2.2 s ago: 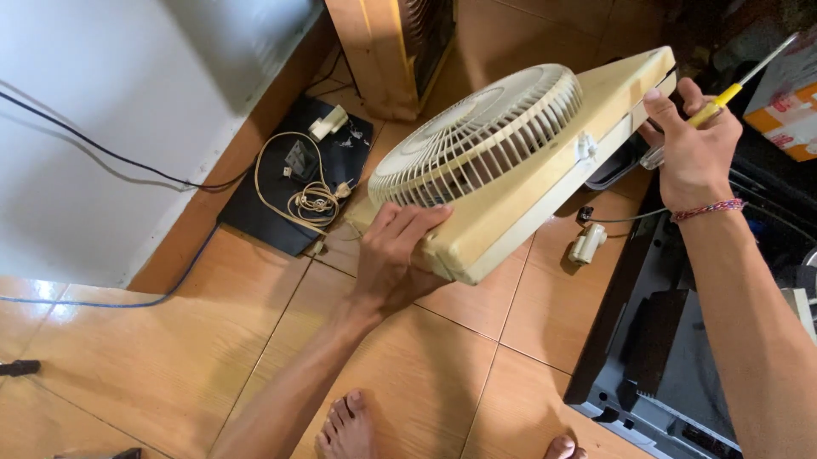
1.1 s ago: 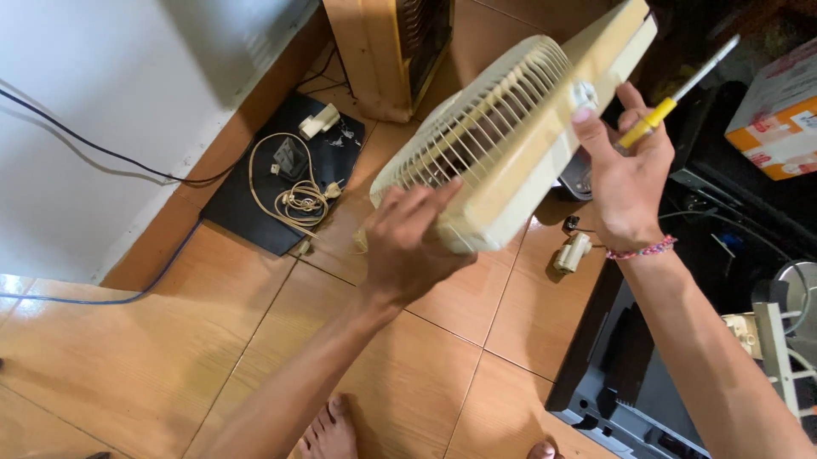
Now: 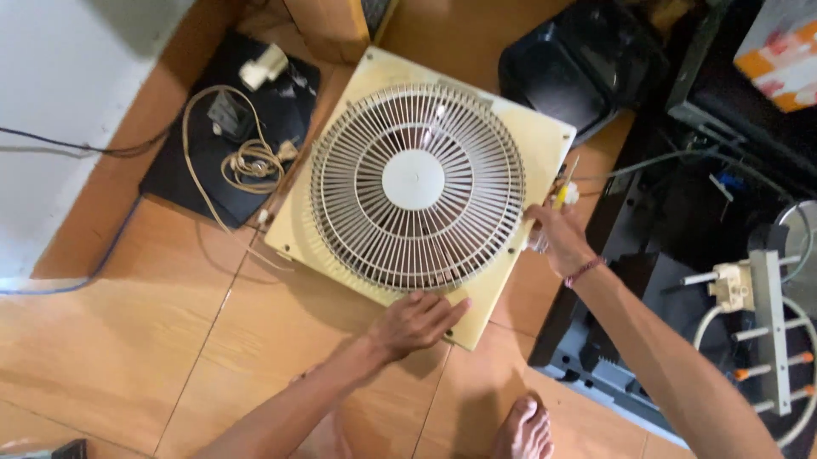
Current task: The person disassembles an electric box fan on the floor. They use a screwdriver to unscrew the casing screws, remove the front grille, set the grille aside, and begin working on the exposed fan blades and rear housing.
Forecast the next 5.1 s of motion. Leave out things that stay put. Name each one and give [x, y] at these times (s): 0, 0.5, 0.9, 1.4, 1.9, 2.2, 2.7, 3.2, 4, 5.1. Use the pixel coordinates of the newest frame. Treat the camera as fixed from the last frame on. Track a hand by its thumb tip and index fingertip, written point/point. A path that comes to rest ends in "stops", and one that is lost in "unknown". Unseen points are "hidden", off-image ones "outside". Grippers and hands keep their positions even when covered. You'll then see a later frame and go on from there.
cream fan cover with round grille: [416, 189] [422, 183] [421, 182] [424, 178] [424, 177] [429, 178] [435, 174] stops
box fan housing with brown blades: [416, 199] [422, 193] [422, 192] [424, 187] [427, 185] stops
yellow-handled screwdriver: [560, 196] [557, 204] [562, 208] [559, 213] [560, 210] [565, 213] [559, 219] [562, 220] hidden hidden
left hand: [453, 304]/[466, 299] [454, 309]/[467, 299] [466, 325]/[467, 300] [474, 344]/[485, 321] [468, 346]/[476, 326] [468, 336]/[478, 326] [478, 343]/[485, 323] [483, 338]/[490, 323] [473, 261]/[474, 218] [458, 186]/[431, 137]
right hand: [522, 213]/[537, 208] [523, 218]/[527, 213] [527, 222]/[531, 215] [532, 213]/[530, 223] [533, 214]/[533, 217] [530, 216]/[543, 223] [529, 223]/[528, 221] [532, 221]/[535, 230] [523, 233]/[526, 242] [520, 239]/[531, 237]

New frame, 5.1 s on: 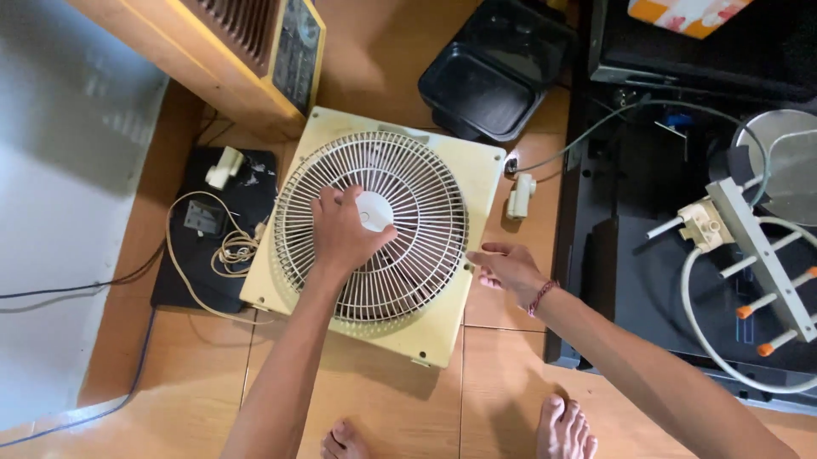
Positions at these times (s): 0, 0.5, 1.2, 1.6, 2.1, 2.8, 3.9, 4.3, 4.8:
cream fan cover with round grille: [371, 223] [375, 232] [369, 238] [365, 229] [367, 239] [368, 236] [357, 276] stops
box fan housing with brown blades: [374, 235] [377, 240] [368, 248] [366, 230] [368, 231] [353, 230] [289, 290] [293, 318] [348, 323]
left hand: [395, 231]/[359, 196] [303, 221]/[273, 217] [293, 237]/[260, 250] [303, 236]/[269, 252] [308, 250]/[271, 263] [291, 233]/[267, 249] [307, 294]/[250, 278] [326, 361]/[266, 351] [327, 334]/[272, 337]
right hand: [471, 261]/[487, 254] [476, 246]/[488, 257] [473, 246]/[485, 262] [474, 250]/[485, 260] [471, 261]/[485, 253] [471, 277]/[485, 253] [440, 195]/[454, 164] [404, 177]/[416, 167] [429, 203]/[442, 198]

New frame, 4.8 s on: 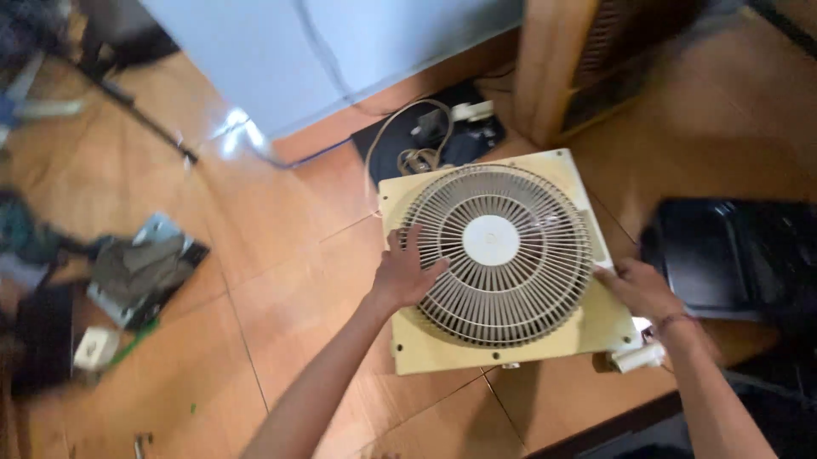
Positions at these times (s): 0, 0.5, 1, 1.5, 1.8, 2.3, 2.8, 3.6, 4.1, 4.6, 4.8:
cream fan cover with round grille: [495, 252] [478, 258] [470, 255] [456, 239] [446, 242] [372, 244] [312, 249] [434, 232] [693, 299] outside outside
box fan housing with brown blades: [498, 263] [489, 270] [501, 282] stops
left hand: [444, 262]/[413, 225] [437, 267]/[402, 245] [404, 274]/[380, 250] [380, 260]/[371, 240] [356, 262]/[359, 244] [300, 272]/[319, 268] [288, 272]/[306, 256] [325, 276]/[318, 228] [506, 232]/[514, 213] [543, 317]/[546, 306] [535, 340]/[538, 327]
right hand: [600, 273]/[611, 281] [583, 262]/[591, 270] [603, 267]/[592, 260] [568, 257]/[554, 216] [561, 269]/[544, 219] [437, 347]/[442, 243] [345, 417]/[356, 291] [610, 332]/[592, 257] outside outside [781, 304]/outside

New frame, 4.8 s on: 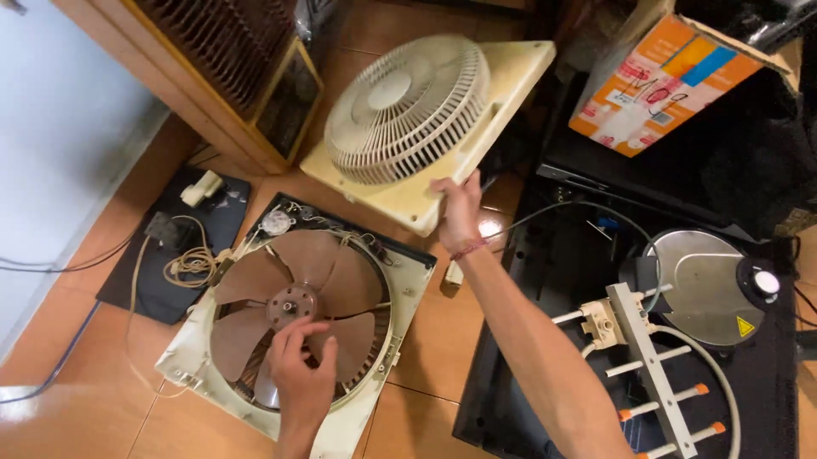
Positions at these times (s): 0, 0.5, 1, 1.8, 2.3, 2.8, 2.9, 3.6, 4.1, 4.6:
cream fan cover with round grille: [415, 115] [419, 129] [408, 134] stops
box fan housing with brown blades: [300, 319] [291, 319] [293, 329] [292, 354] stops
yellow-handled screwdriver: hidden hidden hidden hidden hidden [400, 256] [399, 252] [380, 260] [371, 261] [371, 261]
left hand: [330, 346]/[324, 334] [277, 389]/[271, 378] [257, 409]/[246, 399] outside/[242, 434] stops
right hand: [439, 189]/[451, 166] [450, 202]/[474, 189] [379, 281]/[383, 252] [381, 276]/[397, 289] [388, 280]/[401, 287] [387, 278]/[394, 278] [387, 276]/[391, 275] [382, 276]/[393, 272] [382, 276]/[390, 275] [380, 277]/[389, 278]

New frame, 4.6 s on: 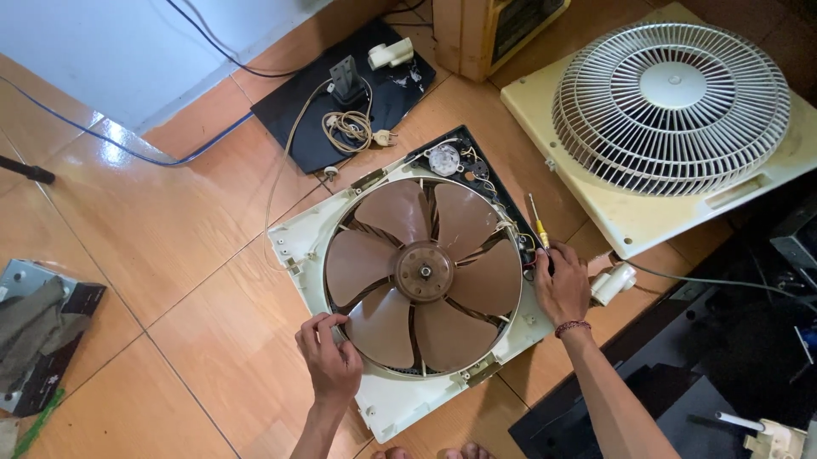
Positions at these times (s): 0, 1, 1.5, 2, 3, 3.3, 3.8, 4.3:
right hand: [540, 252]/[540, 255] [540, 252]/[539, 252] [539, 250]/[539, 253] [537, 253]/[538, 250] [537, 252]/[536, 250] [537, 251]/[536, 249] [536, 250]/[537, 247] [530, 212]/[541, 191]

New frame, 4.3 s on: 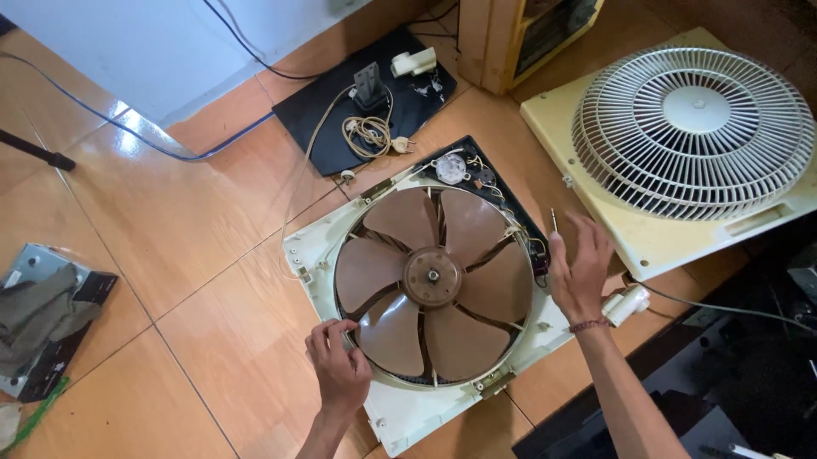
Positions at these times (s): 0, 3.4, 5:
box fan housing with brown blades: [430, 286] [444, 233] [468, 226]
right hand: [551, 235]/[563, 215] [510, 162]/[498, 148] [527, 173]/[527, 147]

